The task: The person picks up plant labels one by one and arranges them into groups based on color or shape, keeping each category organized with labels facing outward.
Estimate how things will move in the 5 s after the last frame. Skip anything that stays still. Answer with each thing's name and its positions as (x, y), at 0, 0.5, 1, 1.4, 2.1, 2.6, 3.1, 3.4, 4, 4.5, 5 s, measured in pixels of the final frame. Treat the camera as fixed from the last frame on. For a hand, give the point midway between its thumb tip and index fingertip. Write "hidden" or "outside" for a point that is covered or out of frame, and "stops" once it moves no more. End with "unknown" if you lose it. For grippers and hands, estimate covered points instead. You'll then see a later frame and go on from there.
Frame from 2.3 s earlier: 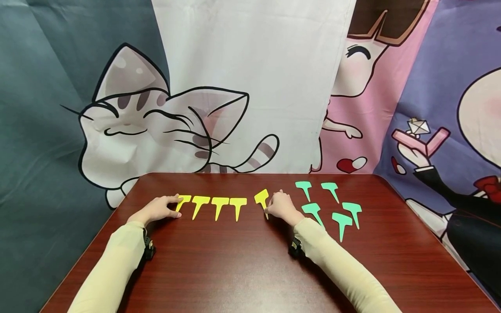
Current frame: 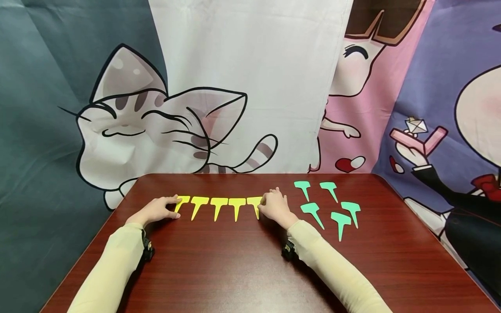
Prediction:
right hand: (259, 207) (264, 200) (273, 202) (282, 204) (299, 208) (310, 210) (317, 216) (319, 219) (320, 217) (316, 220) (310, 217)

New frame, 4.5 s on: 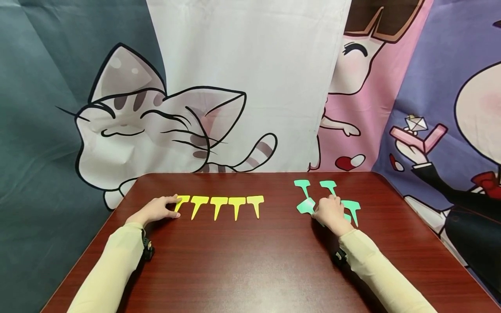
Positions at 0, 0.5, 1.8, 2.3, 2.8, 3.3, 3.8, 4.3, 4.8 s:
green T-shaped plant label: (307, 207) (305, 204) (285, 204) (270, 204) (252, 210) (231, 218) (215, 222) (204, 227) (195, 229)
right hand: (316, 218) (310, 216) (291, 215) (274, 215) (255, 222) (236, 229) (221, 233) (214, 234) (200, 238)

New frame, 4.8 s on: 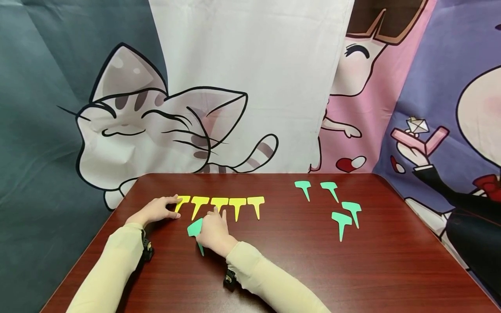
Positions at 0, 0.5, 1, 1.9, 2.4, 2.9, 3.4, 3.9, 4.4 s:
green T-shaped plant label: (196, 230) (186, 233) (178, 234) (172, 236) (173, 235) stops
right hand: (200, 239) (187, 242) (177, 243) (170, 244) (172, 237) (180, 230) (199, 220) (219, 214) (238, 209)

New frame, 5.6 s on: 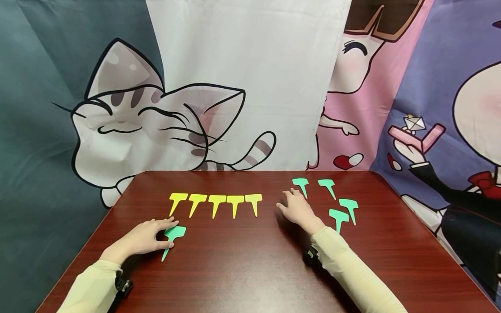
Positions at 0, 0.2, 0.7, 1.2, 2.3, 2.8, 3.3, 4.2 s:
right hand: (280, 199) (287, 199) (310, 201) (328, 208) (341, 222) (343, 221) (342, 220) (338, 221)

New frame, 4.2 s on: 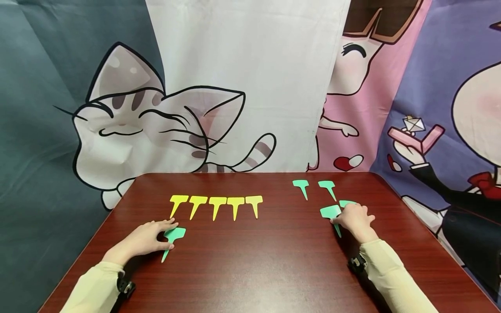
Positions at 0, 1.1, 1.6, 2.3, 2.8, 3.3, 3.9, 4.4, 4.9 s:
green T-shaped plant label: (331, 214) (326, 210) (326, 210) (315, 208) (302, 208) (289, 209) (269, 212) (255, 218) (241, 222)
right hand: (339, 222) (331, 221) (330, 221) (318, 219) (307, 218) (292, 218) (271, 223) (257, 228) (243, 233)

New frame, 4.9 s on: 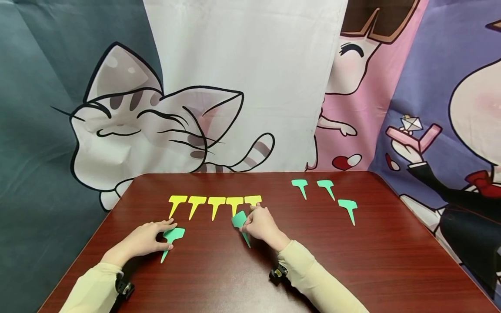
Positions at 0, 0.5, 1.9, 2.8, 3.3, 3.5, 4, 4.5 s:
green T-shaped plant label: (240, 222) (228, 225) (205, 233) (194, 235) stops
right hand: (242, 233) (230, 237) (212, 242) (196, 243) (194, 242) (192, 241) (194, 242) (199, 228)

